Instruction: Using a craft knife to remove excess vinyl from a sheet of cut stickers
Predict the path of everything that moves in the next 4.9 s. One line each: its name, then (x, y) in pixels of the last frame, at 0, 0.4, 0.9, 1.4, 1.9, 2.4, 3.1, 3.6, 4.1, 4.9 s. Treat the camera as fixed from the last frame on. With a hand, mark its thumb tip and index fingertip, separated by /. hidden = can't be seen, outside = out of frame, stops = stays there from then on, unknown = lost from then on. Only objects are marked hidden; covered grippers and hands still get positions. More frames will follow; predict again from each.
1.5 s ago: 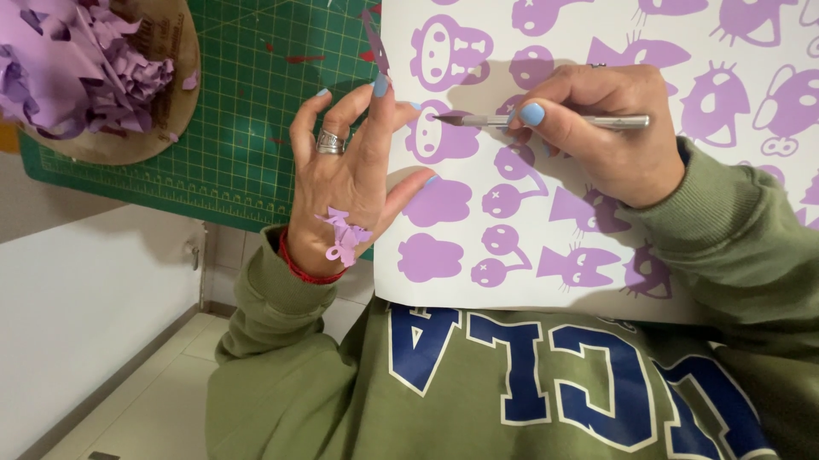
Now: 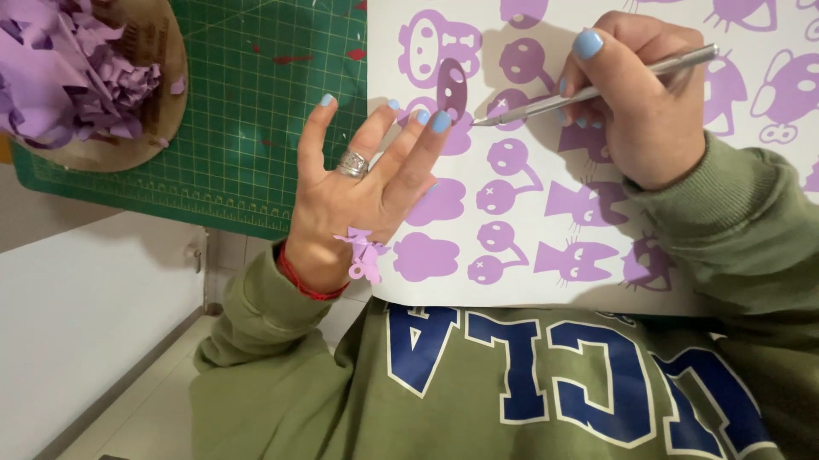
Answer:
silver craft knife: (594, 89) (593, 93) (588, 97) (587, 95) (575, 108) (571, 102) stops
oval purple vinyl scrap with holes: (452, 87) (418, 61) (430, 52) (478, 49) (460, 33) (443, 57) (430, 127) (397, 130) (360, 133) (377, 154)
left hand: (447, 156)/(445, 126) (431, 160)/(414, 117) (429, 156)/(421, 105) (448, 149)/(462, 110) (444, 134)/(438, 90) (418, 119)/(424, 90) (398, 150)/(407, 132) (354, 134)/(324, 137) (374, 136)/(355, 122) (412, 147)/(395, 153)
right hand: (582, 29)/(563, 84) (580, 39)/(557, 94) (569, 41)/(553, 101) (568, 41)/(550, 97) (556, 63)/(549, 110) (553, 55)/(541, 99) (548, 60)/(538, 100) stops

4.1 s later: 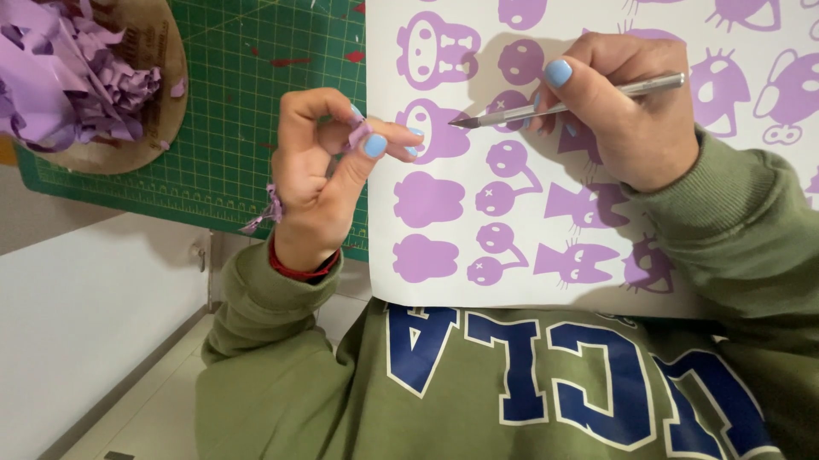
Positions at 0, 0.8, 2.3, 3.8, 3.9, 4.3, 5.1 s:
silver craft knife: (567, 103) (568, 103) (588, 111) (574, 117) (571, 120) (565, 118) (556, 126)
oval purple vinyl scrap with holes: (358, 134) (376, 155) hidden hidden hidden hidden hidden
left hand: (372, 137)/(353, 123) (411, 148)/(394, 154) (421, 131)/(419, 147) (451, 156)/(437, 152) (444, 148)/(424, 152) (405, 143)/(413, 152) (412, 156)/(430, 151)
right hand: (549, 60)/(536, 102) (548, 61)/(537, 102) (571, 54)/(551, 114) (555, 73)/(549, 123) (555, 76)/(550, 119) (544, 79)/(541, 124) (530, 100)/(526, 127)

